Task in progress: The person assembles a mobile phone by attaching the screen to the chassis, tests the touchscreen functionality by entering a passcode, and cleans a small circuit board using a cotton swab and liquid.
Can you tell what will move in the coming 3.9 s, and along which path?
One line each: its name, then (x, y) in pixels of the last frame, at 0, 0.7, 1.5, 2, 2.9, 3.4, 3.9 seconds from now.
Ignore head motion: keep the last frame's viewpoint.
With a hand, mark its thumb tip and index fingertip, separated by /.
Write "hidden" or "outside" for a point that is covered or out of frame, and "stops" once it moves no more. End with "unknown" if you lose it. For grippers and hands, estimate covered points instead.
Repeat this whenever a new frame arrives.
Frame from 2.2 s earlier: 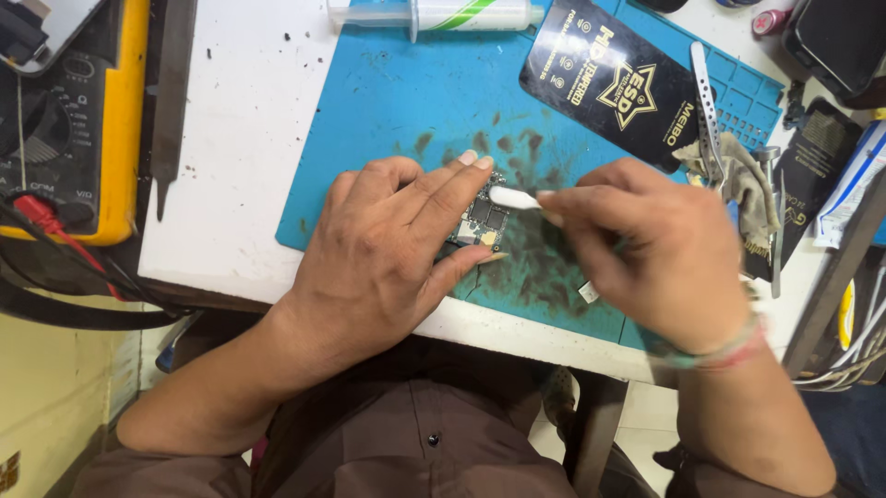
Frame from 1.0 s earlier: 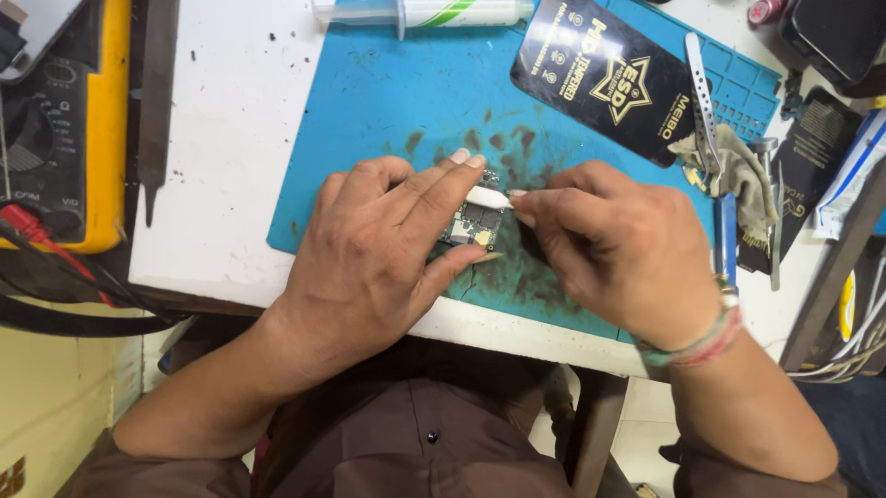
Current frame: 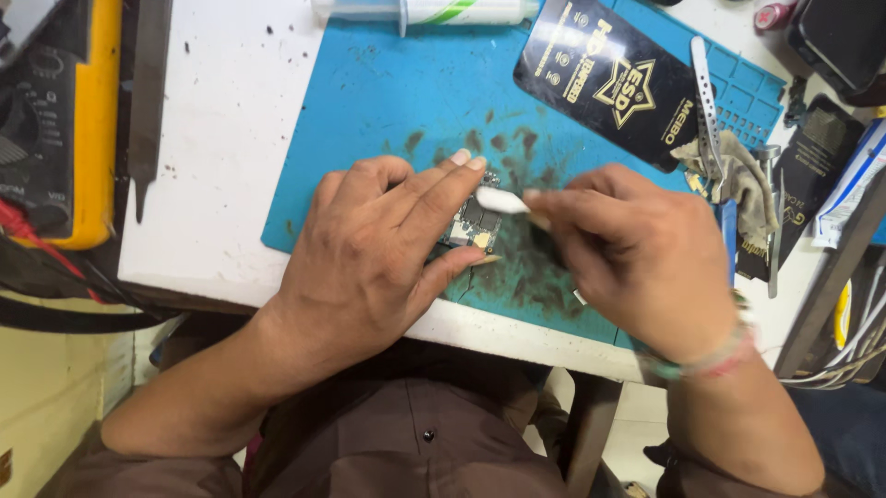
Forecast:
white and red toothbrush: (514, 205) (525, 217) (527, 154) (522, 184) (509, 202) (499, 206) (497, 222)
right hand: (544, 222)/(532, 205) (547, 229)/(540, 217) (557, 175)/(553, 161) (547, 199)/(532, 172) (517, 220)/(516, 201) (512, 229)/(510, 208) (514, 230)/(510, 209)

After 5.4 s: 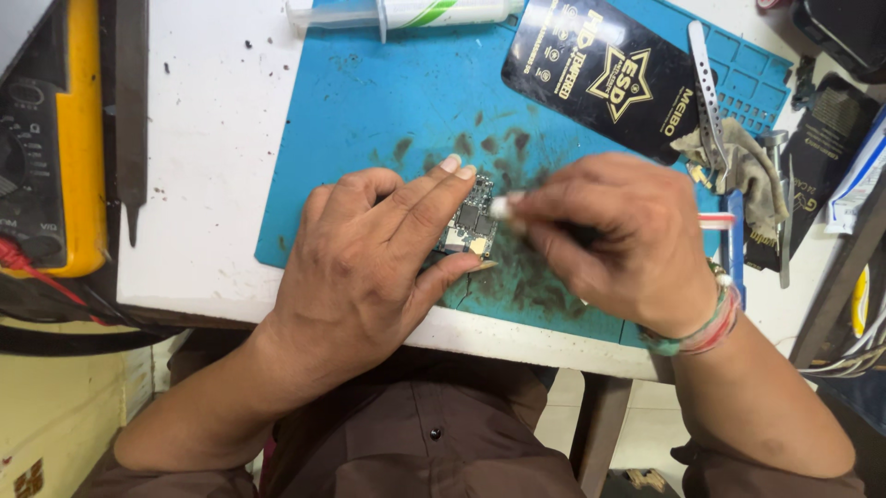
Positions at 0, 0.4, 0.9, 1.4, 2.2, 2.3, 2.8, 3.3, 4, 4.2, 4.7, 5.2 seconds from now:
white and red toothbrush: (503, 208) (510, 191) (508, 194) (575, 186) (506, 194) (496, 216) (505, 193) (496, 199) (493, 211) (493, 213) (501, 200) (506, 193)
left hand: (476, 269)/(464, 171) (477, 268)/(465, 172) (476, 268)/(465, 172) (479, 270)/(469, 175) (476, 267)/(471, 212) stops
right hand: (521, 225)/(515, 208) (521, 210)/(520, 194) (520, 215)/(520, 200) (545, 186)/(542, 173) (532, 215)/(513, 201) (525, 212)/(511, 202) (525, 205)/(518, 194) (517, 212)/(520, 201) (515, 218)/(518, 206) (513, 219)/(519, 205) (518, 210)/(523, 198) (524, 213)/(522, 202)

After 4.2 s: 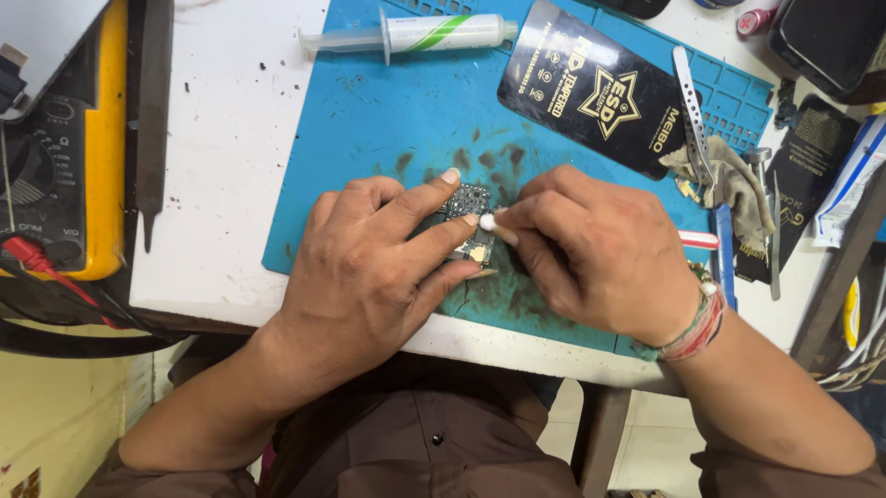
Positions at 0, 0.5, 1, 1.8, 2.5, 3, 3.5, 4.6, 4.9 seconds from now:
white and red toothbrush: (490, 223) (498, 210) (501, 205) (503, 223) (497, 229) (497, 233) (490, 246) (535, 167) (581, 183)
right hand: (508, 227)/(513, 214) (513, 219)/(517, 207) (518, 222)/(516, 211) (522, 233)/(524, 219) (514, 229)/(516, 222) (522, 234)/(518, 222) (508, 252)/(510, 238) (539, 212)/(552, 197) (681, 144)/(731, 118)

